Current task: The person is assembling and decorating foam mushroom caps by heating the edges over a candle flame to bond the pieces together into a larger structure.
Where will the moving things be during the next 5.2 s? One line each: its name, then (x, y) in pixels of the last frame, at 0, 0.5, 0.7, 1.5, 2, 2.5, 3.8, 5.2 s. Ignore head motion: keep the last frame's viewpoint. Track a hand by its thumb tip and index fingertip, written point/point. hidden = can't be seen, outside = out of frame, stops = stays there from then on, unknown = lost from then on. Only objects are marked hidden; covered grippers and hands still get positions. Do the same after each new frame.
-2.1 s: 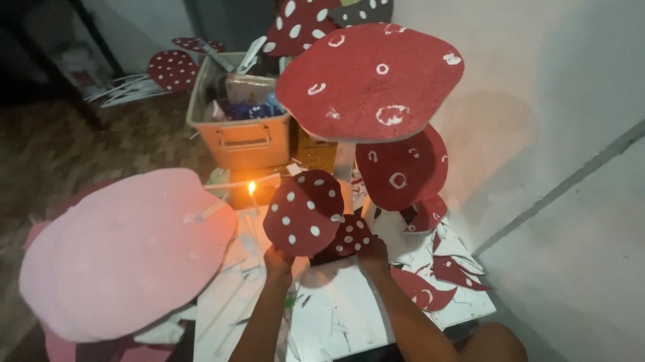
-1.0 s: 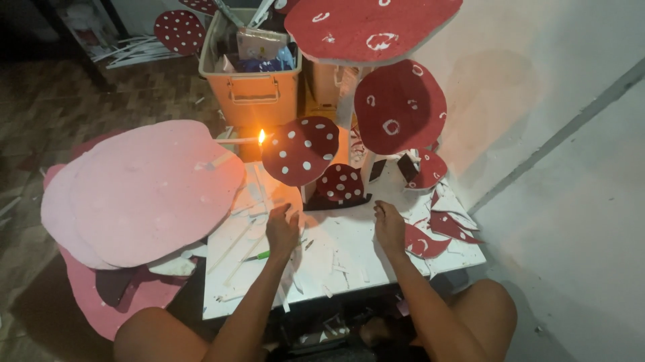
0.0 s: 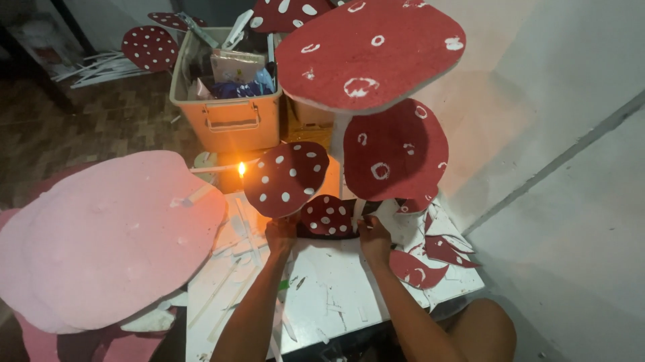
red and white foam mushroom sculpture: (341, 151) (345, 150) (346, 149) (351, 166) (338, 169) (351, 160) (353, 166) (355, 165)
left hand: (298, 211)/(293, 223) (294, 211)/(293, 212) (298, 211)/(296, 204) (272, 267)/(273, 257) (296, 269)/(296, 258) (333, 277)/(318, 254) (324, 256)/(307, 233) (198, 182)/(162, 106)
right hand: (359, 219)/(364, 217) (361, 228)/(373, 207) (362, 221)/(366, 208) (348, 231)/(356, 216) (332, 237)/(348, 231) (321, 234)/(342, 230) (334, 261)/(343, 249) (326, 241)/(329, 230)

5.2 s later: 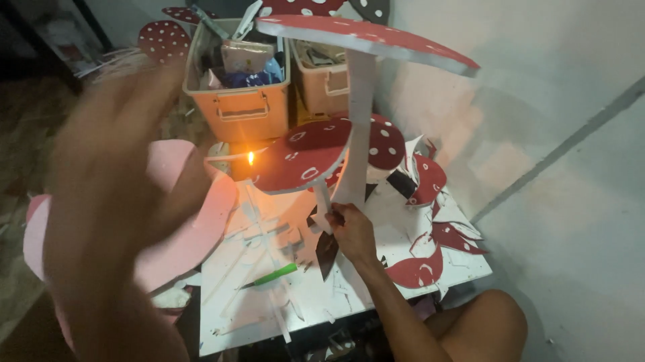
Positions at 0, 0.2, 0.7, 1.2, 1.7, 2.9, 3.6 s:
red and white foam mushroom sculpture: (358, 143) (358, 143) (360, 150) (360, 148) (363, 148) (370, 125) (362, 142)
left hand: (211, 146)/(178, 76) (323, 75)/outside (334, 42)/(360, 32) (197, 146)/(177, 117) (338, 243)/(307, 208) (328, 259)/(318, 246) (325, 250)/(307, 229)
right hand: (331, 218)/(334, 209) (332, 219)/(335, 209) (373, 97)/(386, 76) (366, 108)/(367, 91) (371, 112)/(370, 96) (379, 90)/(380, 74) (374, 106)/(374, 94)

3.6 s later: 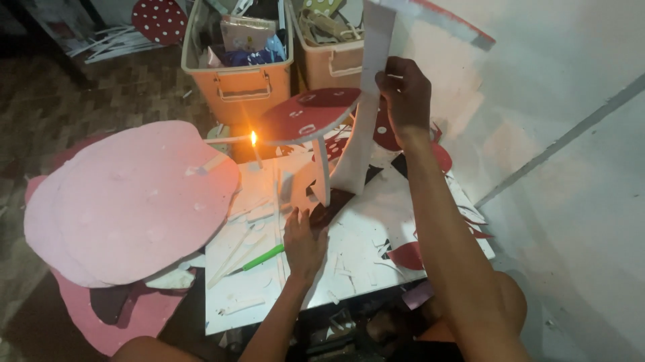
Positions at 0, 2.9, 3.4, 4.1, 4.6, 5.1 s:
left hand: (325, 230)/(308, 208) (311, 239)/(307, 230) (296, 228)/(302, 227) (308, 235)/(304, 226) (308, 237)/(303, 227) (287, 230)/(299, 229)
right hand: (380, 77)/(381, 64) (267, 172)/(265, 172) (270, 174)/(266, 174) stops

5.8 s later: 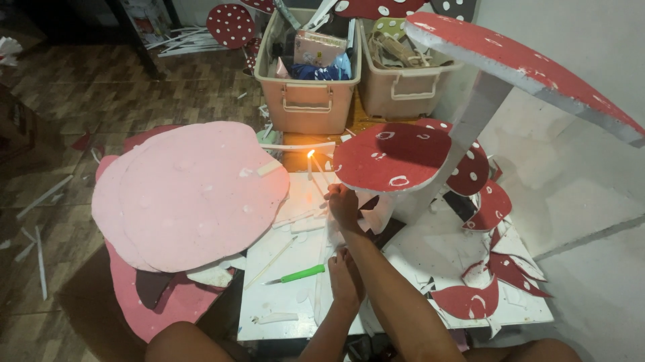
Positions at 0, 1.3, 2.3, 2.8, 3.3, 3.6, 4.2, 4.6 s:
translucent glue stick: (321, 172) (321, 173) (321, 174) (321, 174) (346, 224) (434, 260) (400, 228) (400, 226)
left hand: (339, 252)/(350, 252) (341, 251)/(352, 252) (359, 266)/(356, 252) (359, 265)/(355, 254) (366, 262)/(361, 252) (377, 268)/(367, 254) stops
right hand: (335, 191)/(329, 191) (332, 191)/(328, 192) (331, 190)/(329, 192) (331, 190)/(327, 195) (367, 246)/(358, 246) (440, 279)/(436, 279) (408, 234)/(412, 243) (413, 232)/(415, 247)

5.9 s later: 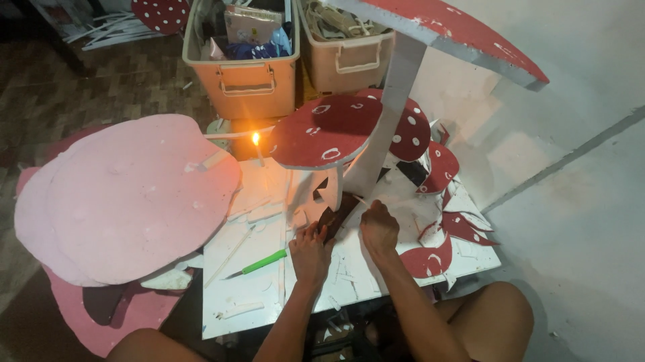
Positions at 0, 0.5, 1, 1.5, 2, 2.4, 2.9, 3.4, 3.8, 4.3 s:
translucent glue stick: (363, 202) (351, 204) (357, 204) (289, 204) (264, 150) stops
left hand: (335, 241)/(325, 228) (335, 241)/(326, 228) (335, 241)/(325, 228) (308, 230)/(309, 223) (319, 240)/(315, 232) (321, 239)/(314, 228) (324, 239)/(316, 227) (320, 237)/(315, 226) (315, 231)/(313, 226) (325, 237)/(317, 223)
right hand: (371, 209)/(376, 216) (361, 214)/(362, 221) (370, 213)/(371, 224) (300, 207)/(303, 217) (276, 163)/(279, 162) (276, 163)/(277, 167) (274, 163)/(276, 169) (273, 163)/(276, 161) (274, 162)/(277, 163) (276, 163)/(277, 167)

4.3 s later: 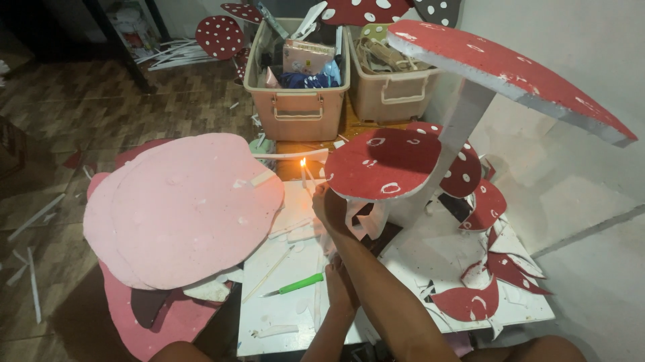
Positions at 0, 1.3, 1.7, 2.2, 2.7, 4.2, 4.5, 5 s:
translucent glue stick: (310, 175) (421, 247) (412, 235) (421, 232) hidden hidden (307, 178) (311, 171)
left hand: (363, 268)/(355, 254) (369, 275)/(363, 257) (370, 275)/(363, 256) (371, 275)/(364, 256) (370, 274)/(363, 256) (339, 258)/(345, 255) (340, 259)/(349, 257) (358, 269)/(354, 254)
right hand: (319, 190)/(319, 194) (434, 265)/(432, 270) (418, 239)/(422, 259) (417, 242)/(424, 247) (418, 241)/(423, 252) (338, 233)/(336, 241) (314, 190)/(313, 193) (316, 184)/(317, 186)

